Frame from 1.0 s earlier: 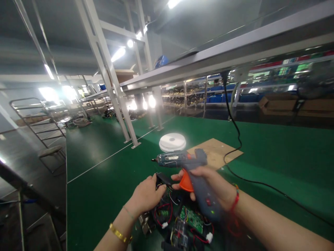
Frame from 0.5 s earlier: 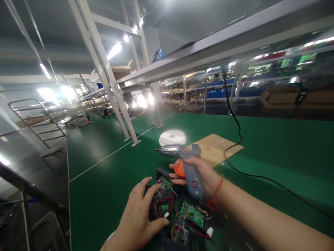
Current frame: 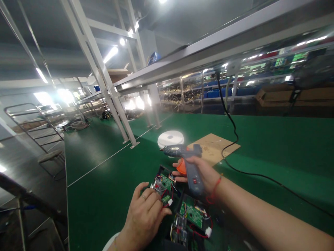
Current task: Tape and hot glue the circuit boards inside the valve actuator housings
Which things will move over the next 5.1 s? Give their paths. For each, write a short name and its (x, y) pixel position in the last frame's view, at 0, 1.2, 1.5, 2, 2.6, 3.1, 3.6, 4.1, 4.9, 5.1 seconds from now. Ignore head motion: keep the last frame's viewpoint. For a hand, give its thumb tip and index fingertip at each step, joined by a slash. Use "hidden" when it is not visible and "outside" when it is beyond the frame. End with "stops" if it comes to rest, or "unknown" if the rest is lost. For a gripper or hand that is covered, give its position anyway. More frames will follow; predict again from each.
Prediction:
blue hot glue gun: (189, 160) (190, 167) (181, 163) (182, 161) (184, 162) (202, 160) (192, 171) (187, 171) stops
valve actuator with open black housing: (162, 193) (158, 199) (161, 200) (158, 201) (164, 197) stops
left hand: (168, 205)/(162, 209) (153, 216)/(157, 178) (159, 219)/(162, 180) (150, 228)/(153, 186) (162, 201)/(165, 186) (159, 198)/(165, 190) (157, 197)/(160, 190) (158, 197)/(158, 198) stops
right hand: (184, 160)/(180, 161) (185, 165)/(179, 165) (177, 162)/(171, 163) (178, 161)/(173, 163) (180, 161)/(174, 162) (197, 166)/(194, 166) (187, 177)/(185, 178) (185, 178)/(183, 181) (184, 180)/(184, 185) (183, 180)/(184, 185)

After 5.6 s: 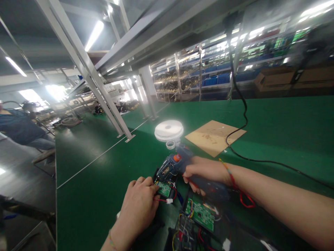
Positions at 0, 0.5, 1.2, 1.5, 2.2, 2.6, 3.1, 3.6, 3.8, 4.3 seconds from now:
blue hot glue gun: (187, 165) (188, 165) (187, 165) (187, 164) (188, 165) (193, 165) (213, 123) (208, 144) (210, 145) (217, 151)
valve actuator with open black housing: (162, 195) (162, 195) (162, 195) (162, 195) (163, 194) (163, 193) (163, 189) (162, 189) (162, 188) (161, 191)
left hand: (156, 195)/(159, 196) (156, 195)/(159, 196) (156, 195)/(159, 196) (156, 195)/(159, 196) (156, 195)/(158, 198) (155, 195)/(158, 197) (154, 195)/(161, 197) (155, 196)/(159, 198) (158, 194)/(161, 197) (171, 195)/(175, 177)
right hand: (186, 176)/(187, 182) (185, 176)/(187, 182) (188, 176)/(191, 183) (188, 175)/(191, 182) (189, 178)/(192, 185) (191, 175)/(190, 183) (209, 135)/(206, 134) (214, 152)/(214, 145) (218, 158)/(217, 144) unknown

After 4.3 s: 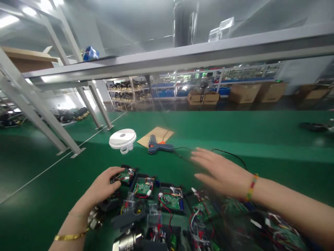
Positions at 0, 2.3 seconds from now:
valve actuator with open black housing: (116, 190) (118, 182)

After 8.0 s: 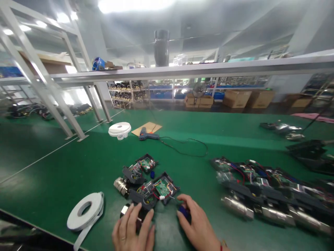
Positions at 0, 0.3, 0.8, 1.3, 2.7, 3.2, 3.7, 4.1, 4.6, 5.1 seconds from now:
white tape roll with loose strip: (86, 211) (86, 211) (88, 208) (91, 195) (155, 173) (156, 180) (157, 179) (156, 180) (85, 191) (87, 196)
valve actuator with open black housing: (150, 195) (151, 194) (148, 194) (146, 195) (163, 196) (168, 196) (168, 197) (145, 194) (150, 194) (155, 191)
left hand: (148, 224)/(153, 212) (132, 217)/(144, 207) (91, 218)/(92, 209) (87, 207)/(94, 190) (163, 186)/(159, 179) (163, 190)/(163, 181) (165, 190)/(164, 181) (166, 191)/(166, 178) (98, 189)/(90, 186) (158, 203)/(161, 191)
right hand: (180, 212)/(176, 202) (178, 217)/(173, 205) (174, 188)/(171, 187) (173, 194)/(168, 191) (176, 189)/(172, 188) (175, 190)/(170, 190) (174, 190)/(171, 191) (174, 187)/(172, 191) (176, 182)/(172, 185) (174, 183)/(171, 184)

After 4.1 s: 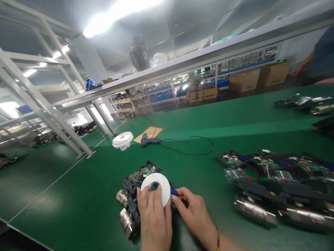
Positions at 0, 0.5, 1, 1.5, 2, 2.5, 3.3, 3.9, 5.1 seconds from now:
white tape roll with loose strip: (156, 190) (87, 209) (91, 215) stops
valve actuator with open black housing: (140, 208) (147, 207) (153, 203) (156, 200) (158, 201) (158, 201) (158, 200) (147, 206) (210, 183)
left hand: (164, 202)/(162, 187) (96, 207)/(90, 204) (157, 216)/(159, 203) (168, 219)/(160, 191) (164, 216)/(161, 192) (163, 212)/(161, 192) (165, 212)/(161, 193) (142, 226)/(130, 197) (144, 181)/(127, 170)
right hand: (172, 196)/(171, 200) (173, 191)/(172, 194) (171, 191)/(171, 192) (165, 200)/(161, 203) (165, 209)/(160, 214) (165, 213)/(159, 214) (168, 210)/(160, 209) (167, 212)/(161, 214) (211, 167)/(199, 166)

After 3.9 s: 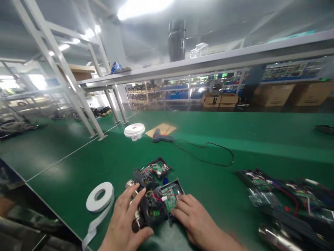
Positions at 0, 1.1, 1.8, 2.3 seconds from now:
valve actuator with open black housing: (149, 173) (152, 172) (155, 201) (152, 203)
valve actuator with open black housing: (158, 204) (237, 201) (233, 205) (233, 205)
left hand: (153, 224)/(145, 191) (158, 178)/(144, 162) (144, 208)/(140, 182) (145, 231)/(148, 216)
right hand: (178, 216)/(171, 216) (242, 184)/(224, 178) (188, 217)/(174, 200) (184, 236)/(170, 229)

